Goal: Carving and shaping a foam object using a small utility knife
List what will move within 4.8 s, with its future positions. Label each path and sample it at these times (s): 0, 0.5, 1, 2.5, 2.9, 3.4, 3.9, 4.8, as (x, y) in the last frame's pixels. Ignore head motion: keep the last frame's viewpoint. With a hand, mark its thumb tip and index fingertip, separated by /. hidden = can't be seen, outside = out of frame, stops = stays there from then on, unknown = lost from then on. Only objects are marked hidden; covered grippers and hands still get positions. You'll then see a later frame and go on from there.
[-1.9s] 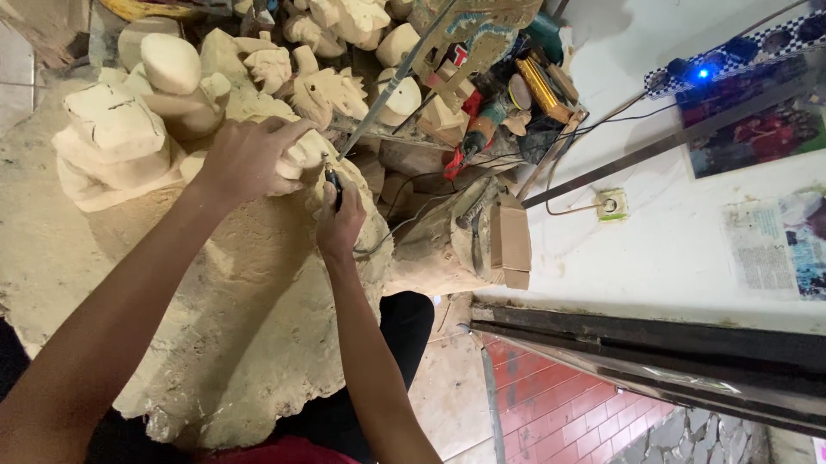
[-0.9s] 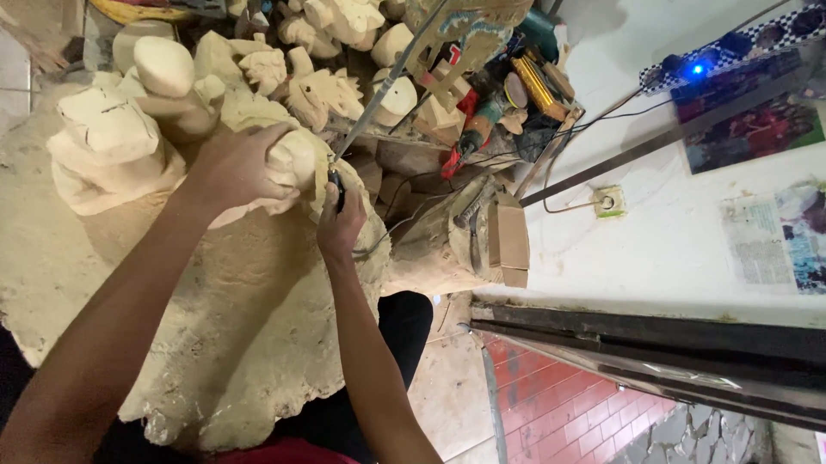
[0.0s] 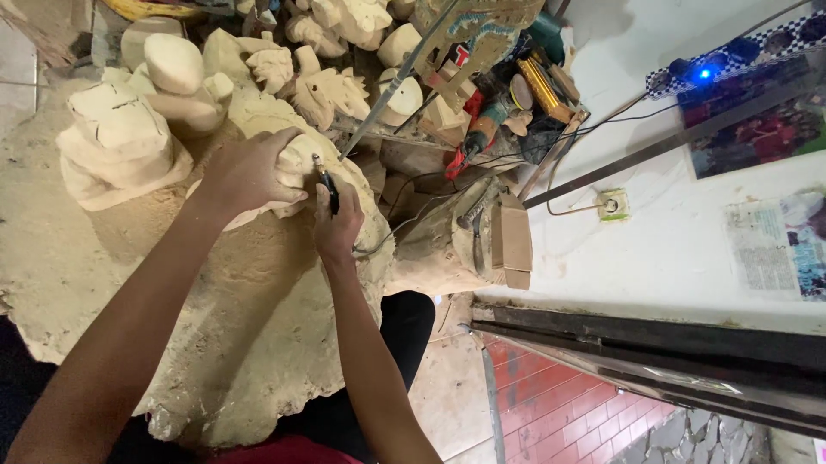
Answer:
left hand: (304, 201)/(302, 135) (306, 202)/(302, 137) (305, 202)/(301, 138) (304, 202)/(292, 137) (305, 192)/(295, 129) (298, 191)/(281, 124) stops

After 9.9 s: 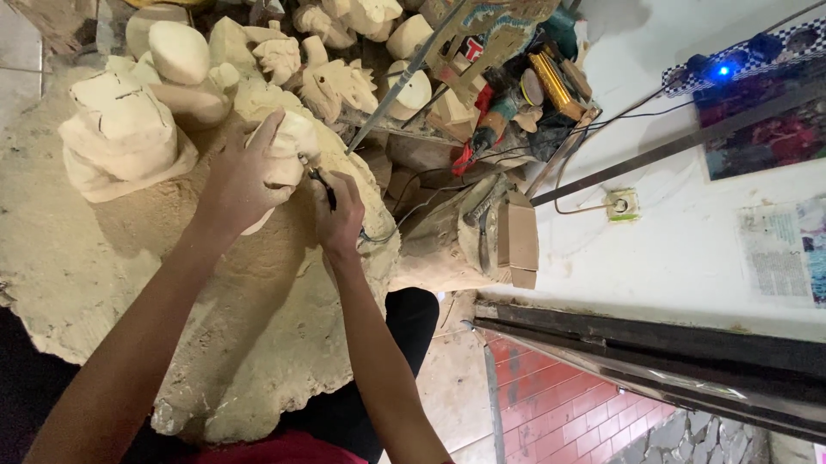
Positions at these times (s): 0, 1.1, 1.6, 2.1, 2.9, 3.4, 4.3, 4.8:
left hand: (293, 193)/(281, 111) (293, 182)/(275, 111) (295, 177)/(268, 120) (291, 182)/(270, 123) stops

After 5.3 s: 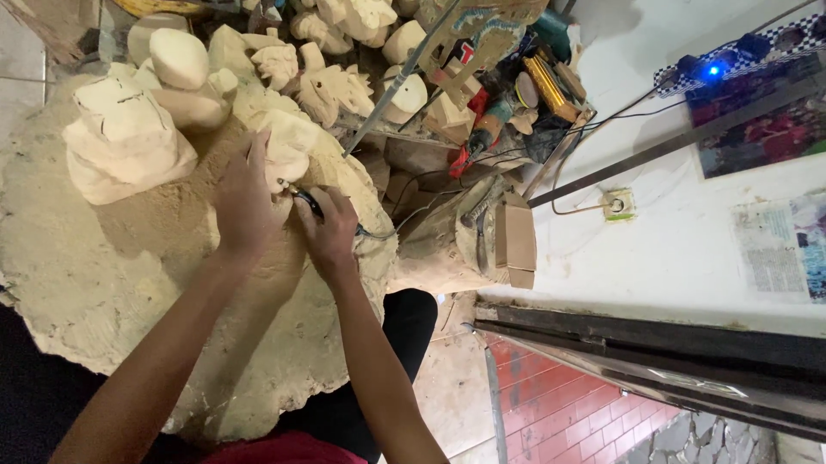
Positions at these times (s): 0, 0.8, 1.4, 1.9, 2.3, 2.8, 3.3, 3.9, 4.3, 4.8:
pale roughly carved foam figure: (279, 161) (277, 154) (276, 155) (282, 166) (291, 176) (282, 182) (280, 180) (281, 179) (288, 178) (295, 173)
small black-handled carving tool: (307, 198) (321, 187) (311, 189) (323, 208) (338, 212) (346, 217) (349, 211) stops
left hand: (288, 187)/(269, 127) (285, 204)/(262, 121) (294, 147)/(271, 92) (314, 166)/(292, 110) (314, 166)/(262, 125) (287, 171)/(255, 130) (281, 179)/(248, 155) (286, 170)/(250, 148) (298, 155)/(279, 157) (291, 200)/(285, 146)
right hand: (290, 195)/(303, 189) (308, 182)/(316, 177) (302, 190)/(309, 182) (308, 209)/(318, 204) (330, 210)/(338, 200) (332, 212)/(342, 204) (341, 207)/(349, 200) stops

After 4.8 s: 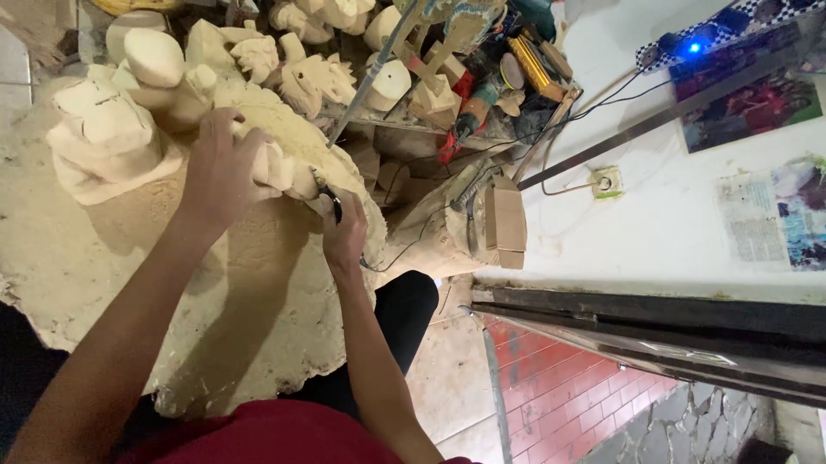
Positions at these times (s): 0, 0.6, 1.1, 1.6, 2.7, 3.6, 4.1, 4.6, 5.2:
small black-handled carving tool: (330, 197) (329, 193) (328, 195) (334, 193) (331, 192) (331, 190) (335, 188) (349, 191) (371, 188)
left hand: (273, 192)/(262, 140) (276, 194)/(259, 144) (272, 193)/(254, 151) (274, 198)/(254, 154) (273, 194)/(250, 151) (275, 185)/(246, 139) (282, 185)/(249, 136) (283, 194)/(250, 153) (289, 194)/(247, 156)
right hand: (318, 194)/(330, 189) (319, 194)/(330, 192) (325, 199)/(327, 191) (333, 193)/(335, 183) (330, 192)/(333, 183) (327, 189)/(332, 179) (333, 188)/(338, 179) (345, 188)/(353, 181) (369, 185)/(372, 176)

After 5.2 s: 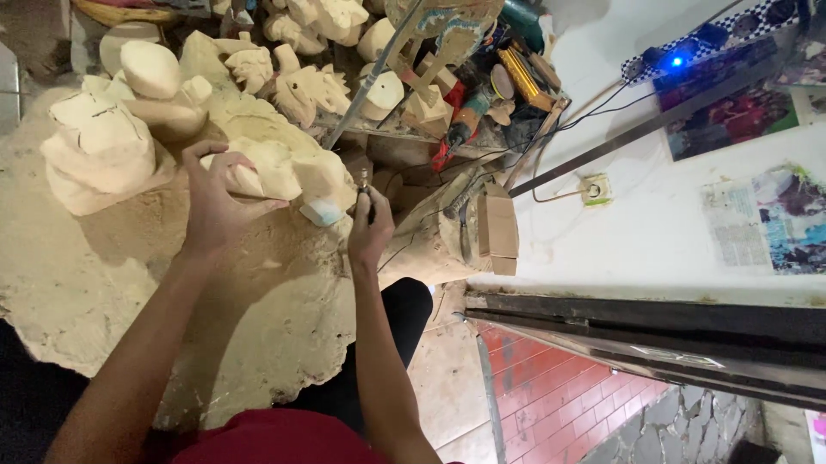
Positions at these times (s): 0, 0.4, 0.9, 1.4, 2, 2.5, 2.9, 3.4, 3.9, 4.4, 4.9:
pale roughly carved foam figure: (274, 173) (287, 174) (273, 160) (292, 170) stops
small black-handled carving tool: (366, 197) (360, 185) (333, 181) (333, 201) (333, 200) (331, 200) (332, 199) (327, 203) (336, 180) (337, 183) (335, 187)
left hand: (285, 203)/(244, 166) (296, 209)/(256, 166) (305, 192)/(271, 127) (314, 195)/(295, 132) (316, 194)/(299, 136) (316, 190)/(298, 134) stops
right hand: (365, 194)/(368, 185) (364, 187)/(358, 176) (334, 173)/(331, 161) (327, 199)/(331, 191) (330, 196)/(335, 185) (326, 195)/(330, 186) (327, 194)/(330, 184) (320, 199)/(327, 190) (330, 175)/(334, 163) (334, 180)/(337, 166) (333, 184)/(337, 171)

